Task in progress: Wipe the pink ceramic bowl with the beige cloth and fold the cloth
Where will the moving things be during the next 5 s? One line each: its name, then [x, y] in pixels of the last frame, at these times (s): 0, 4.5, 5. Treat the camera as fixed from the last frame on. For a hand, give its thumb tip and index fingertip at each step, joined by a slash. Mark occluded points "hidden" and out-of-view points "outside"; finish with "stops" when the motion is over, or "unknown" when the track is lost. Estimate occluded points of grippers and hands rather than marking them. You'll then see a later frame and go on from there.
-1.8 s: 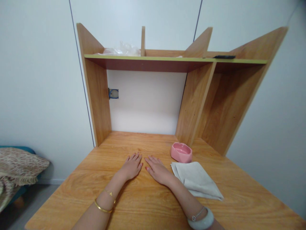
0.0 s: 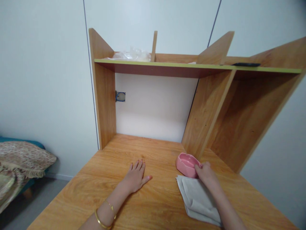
pink ceramic bowl: [188, 165] [119, 153] [119, 153]
beige cloth: [198, 199] [124, 183] [120, 183]
left hand: [152, 176]/[145, 164] [102, 188]/[113, 184] [97, 198]/[110, 180]

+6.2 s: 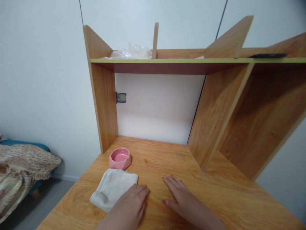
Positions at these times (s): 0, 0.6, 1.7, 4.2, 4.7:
beige cloth: [114, 188] [114, 188] [114, 188] [116, 192] [142, 182]
left hand: [143, 204]/[152, 192] [151, 212]/[155, 192] [151, 204]/[157, 190] unknown
right hand: [167, 202]/[165, 180] [166, 217]/[166, 191] [169, 208]/[168, 186] [132, 181]/[137, 179] [156, 173]/[157, 173]

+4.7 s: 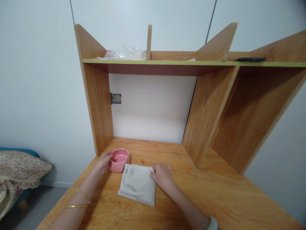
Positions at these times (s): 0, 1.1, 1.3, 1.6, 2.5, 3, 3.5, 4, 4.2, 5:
pink ceramic bowl: [119, 160] [143, 165] [143, 166] [143, 165] [143, 166] [143, 166] [148, 159] [149, 163] [150, 168] [150, 164]
beige cloth: [139, 183] [165, 164] [165, 165] [165, 167] [159, 167] [160, 169] [161, 171] [161, 176] stops
left hand: [116, 159]/[119, 153] [139, 160]/[138, 156] [139, 160]/[138, 155] [139, 161]/[138, 156] [141, 164]/[139, 156] [141, 164]/[139, 155] [145, 165]/[138, 154] [152, 175]/[143, 156] [150, 180]/[145, 158] [154, 177]/[141, 156]
right hand: [153, 173]/[154, 173] [159, 173]/[161, 169] [160, 172]/[161, 171] [166, 162]/[165, 167] [151, 155]/[148, 155] [149, 163]/[149, 152] [156, 162]/[157, 151] [155, 166]/[160, 155] [158, 164]/[165, 152] [161, 162]/[162, 153]

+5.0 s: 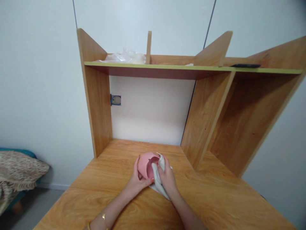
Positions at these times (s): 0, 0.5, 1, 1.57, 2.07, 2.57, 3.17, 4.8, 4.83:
beige cloth: [159, 178] [158, 180] [162, 182] [163, 182] [160, 185] [160, 185] [163, 186] [158, 193] [158, 193]
left hand: [151, 179]/[139, 157] [153, 177]/[145, 163] unknown
right hand: [159, 164]/[161, 155] [155, 167]/[159, 156] [158, 165]/[162, 155] [159, 163]/[163, 154] [154, 164]/[159, 155] [152, 169]/[160, 154] [159, 166]/[163, 152] [153, 165]/[164, 154] [153, 165]/[164, 154]

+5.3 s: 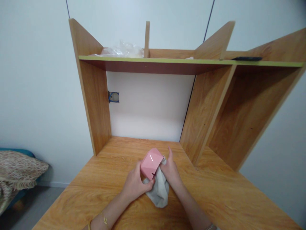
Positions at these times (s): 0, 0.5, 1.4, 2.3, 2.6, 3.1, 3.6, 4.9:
pink ceramic bowl: [151, 164] [150, 162] [147, 160] [149, 171] [148, 170] [149, 171] [148, 166] hidden

